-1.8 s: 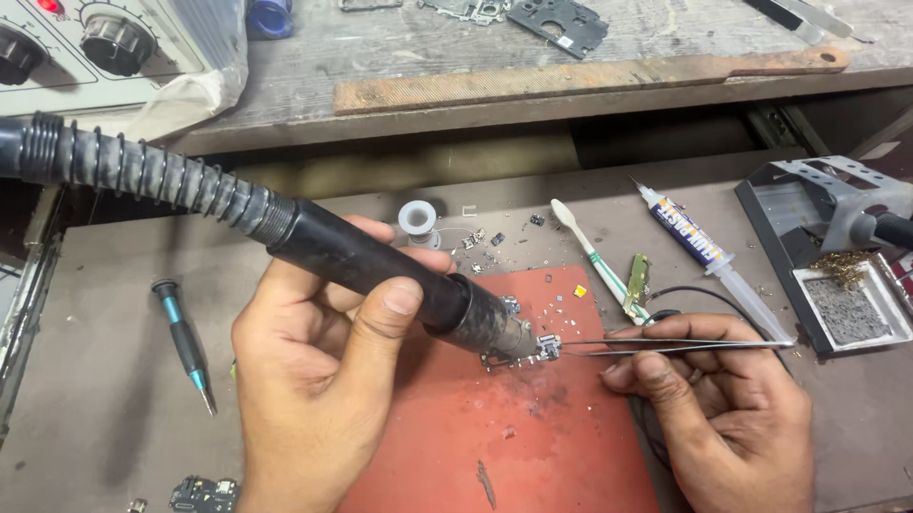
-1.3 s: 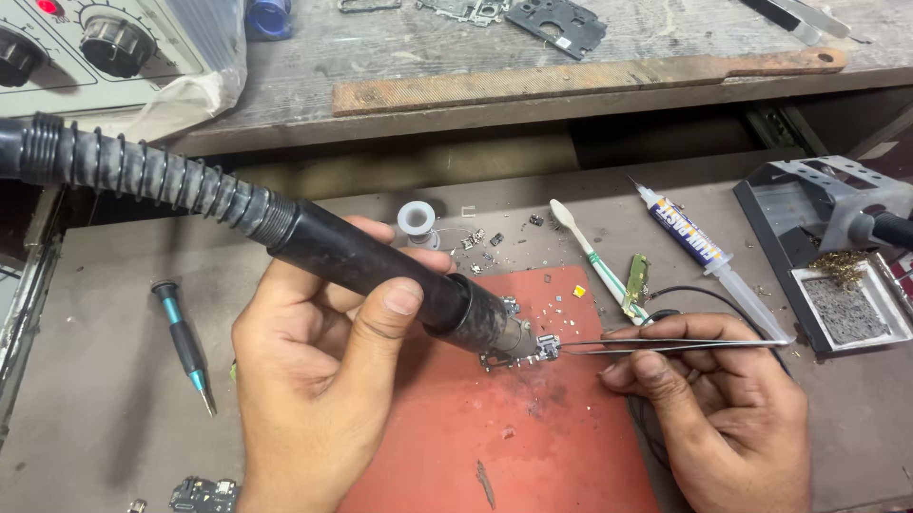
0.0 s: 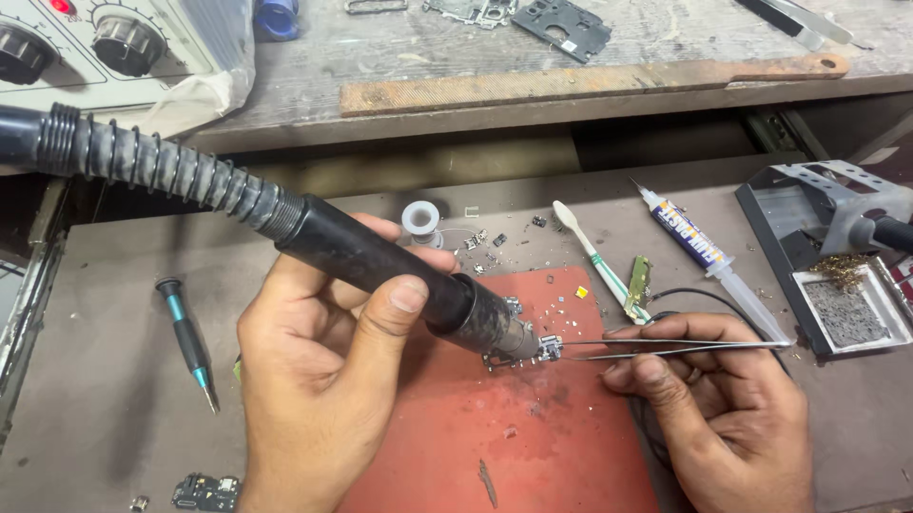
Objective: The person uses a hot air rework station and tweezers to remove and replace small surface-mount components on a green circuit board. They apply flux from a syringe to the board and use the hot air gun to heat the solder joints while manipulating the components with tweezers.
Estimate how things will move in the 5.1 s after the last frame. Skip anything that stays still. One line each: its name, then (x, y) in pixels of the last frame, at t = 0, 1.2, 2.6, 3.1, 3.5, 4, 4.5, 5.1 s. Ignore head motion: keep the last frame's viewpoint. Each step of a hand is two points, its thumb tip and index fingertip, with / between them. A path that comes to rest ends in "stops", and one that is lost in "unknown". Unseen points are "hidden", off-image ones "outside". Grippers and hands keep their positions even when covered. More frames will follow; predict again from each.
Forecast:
metal tweezers: (675, 346) (639, 319) (644, 325) stops
right hand: (649, 366)/(653, 332) (622, 341)/(612, 324) (626, 345)/(614, 325) (618, 345)/(611, 325) stops

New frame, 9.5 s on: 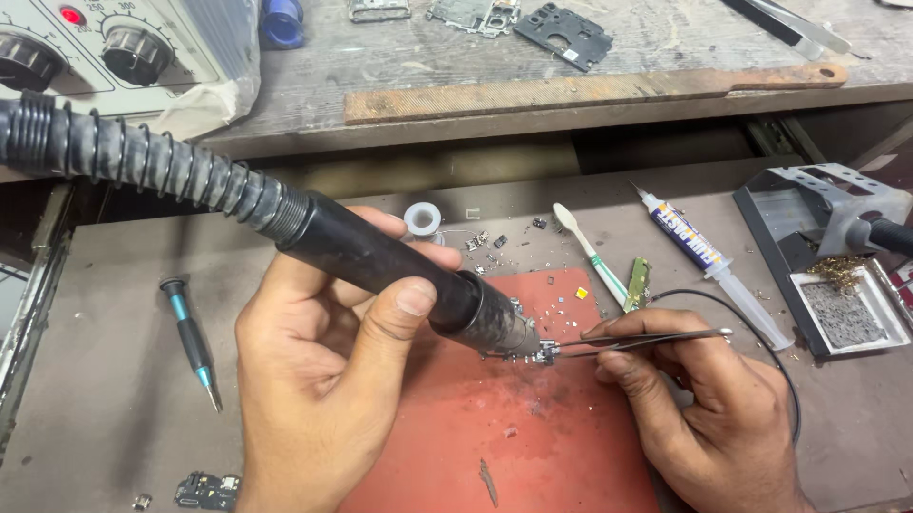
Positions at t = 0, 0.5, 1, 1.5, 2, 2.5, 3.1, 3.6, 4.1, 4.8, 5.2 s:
black hot air gun: (382, 264) (383, 264) (404, 266) (438, 252) (476, 246) (485, 218) (596, 152) (605, 161) (607, 160) (612, 162) (579, 172)
metal tweezers: (643, 341) (649, 339) (662, 333) (675, 335) (676, 335) (731, 329) (736, 337) (719, 336) stops
left hand: (420, 284)/(396, 231) (422, 283)/(398, 230) (444, 292)/(418, 229) (483, 298)/(446, 209) (527, 297)/(501, 204) (521, 264)/(497, 172) (623, 174)/(614, 110) (627, 167)/(640, 91) (640, 162)/(651, 61) (629, 177)/(649, 80) (599, 184)/(599, 121)
right hand: (614, 358)/(617, 325) (621, 355)/(626, 318) (633, 347)/(640, 315) (642, 347)/(656, 314) (641, 349)/(654, 310) (695, 339)/(707, 303) (697, 346)/(712, 304) (682, 345)/(694, 308) stops

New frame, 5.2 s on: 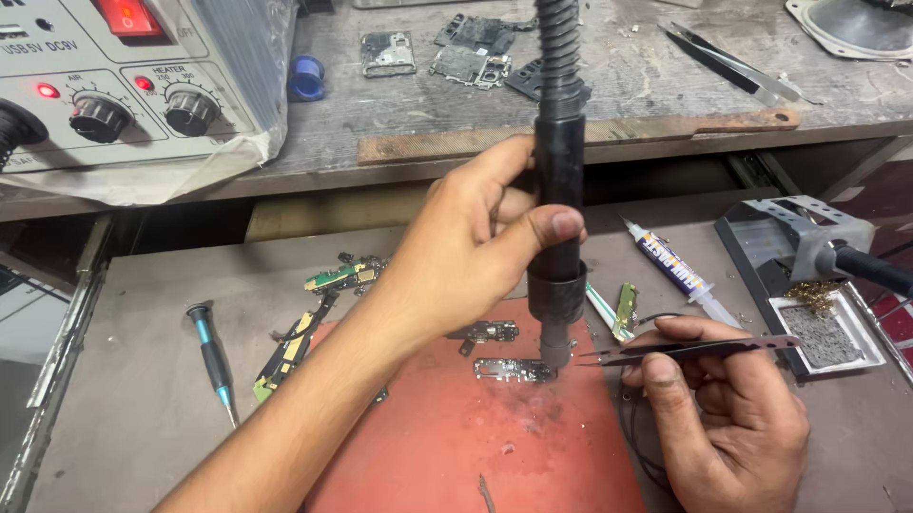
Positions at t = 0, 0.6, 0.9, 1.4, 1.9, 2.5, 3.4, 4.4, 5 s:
black hot air gun: (558, 209) (448, 251) (402, 281) (395, 288) stops
metal tweezers: (688, 349) (667, 360) (654, 364) (643, 367) (643, 363) (642, 354) (637, 358) (631, 355) (631, 354)
left hand: (573, 220)/(573, 168) (465, 274)/(447, 203) (426, 304)/(398, 244) (422, 307)/(392, 257) stops
right hand: (658, 358)/(668, 325) (639, 368)/(651, 336) (629, 373)/(640, 343) (616, 378)/(624, 348) (618, 375)/(623, 347) (621, 372)/(626, 344) (612, 379)/(621, 343) (607, 376)/(609, 345) (604, 376)/(609, 342)

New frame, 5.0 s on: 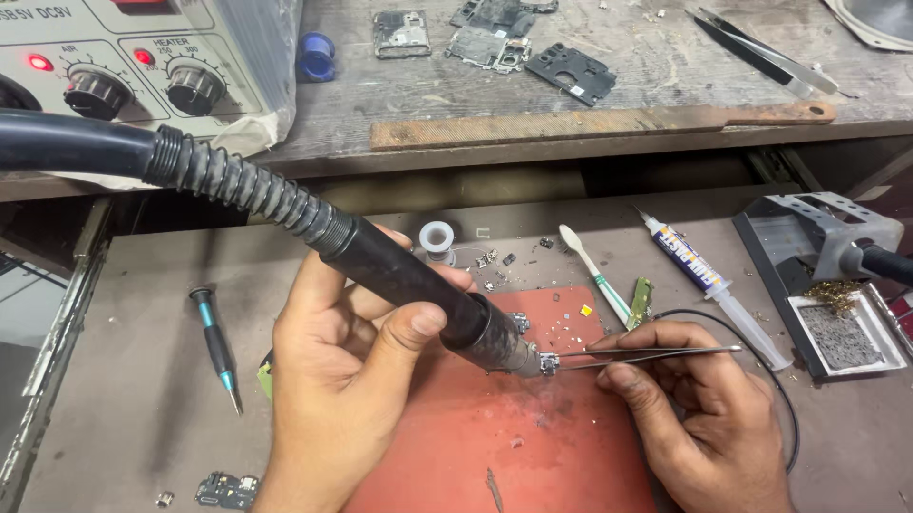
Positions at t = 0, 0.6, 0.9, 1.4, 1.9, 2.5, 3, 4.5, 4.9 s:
black hot air gun: (409, 282) (410, 283) (411, 283) (411, 281) (410, 278) (408, 278) (385, 270) (414, 281) (416, 279)
small black surface-mount component: (551, 368) (551, 368) (551, 368) (551, 368) (551, 368) (552, 368) (555, 345) (541, 309) (541, 309)
left hand: (432, 303)/(401, 247) (436, 303)/(404, 246) (438, 304)/(406, 246) (437, 301)/(402, 244) (432, 299)/(401, 242) (432, 298)/(400, 239) (413, 292)/(374, 234) (437, 298)/(406, 245) (441, 299)/(406, 246)
right hand: (620, 375)/(626, 341) (620, 373)/(625, 340) (620, 376)/(623, 345) (620, 375)/(622, 345) (621, 375)/(621, 345) (631, 372)/(636, 342) (623, 346)/(634, 317) (642, 373)/(646, 348) (643, 370)/(645, 345)

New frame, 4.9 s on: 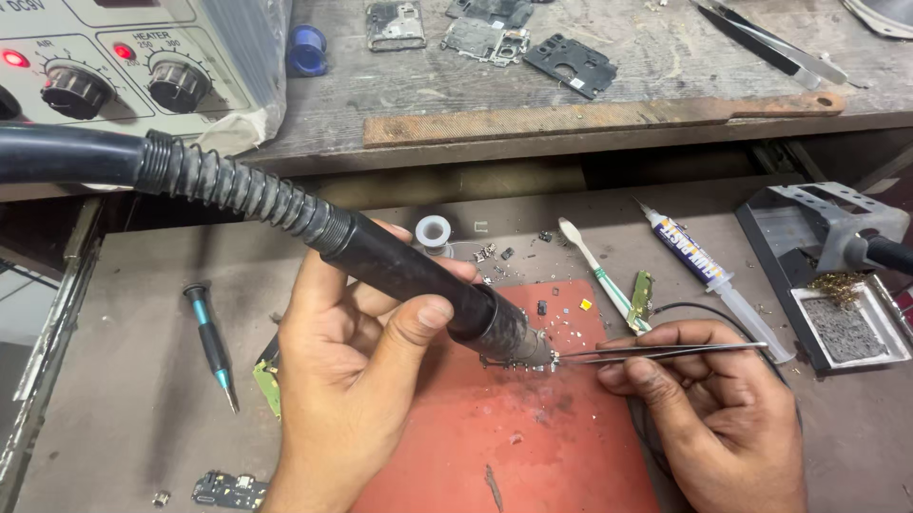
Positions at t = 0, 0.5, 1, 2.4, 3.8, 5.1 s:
black hot air gun: (412, 278) (409, 278) (409, 278) (402, 276) (385, 266) (384, 266)
metal tweezers: (662, 351) (661, 353) (661, 352) (675, 325) (654, 337) (700, 333)
left hand: (438, 298)/(402, 244) (436, 298)/(400, 244) (436, 298)/(401, 245) (429, 297)/(392, 238) (415, 288)/(379, 230) (411, 290)/(375, 229)
right hand: (645, 367)/(646, 342) (645, 370)/(645, 343) (642, 369)/(645, 342) (647, 335)/(653, 312) (635, 355)/(636, 328) (657, 344)/(661, 319)

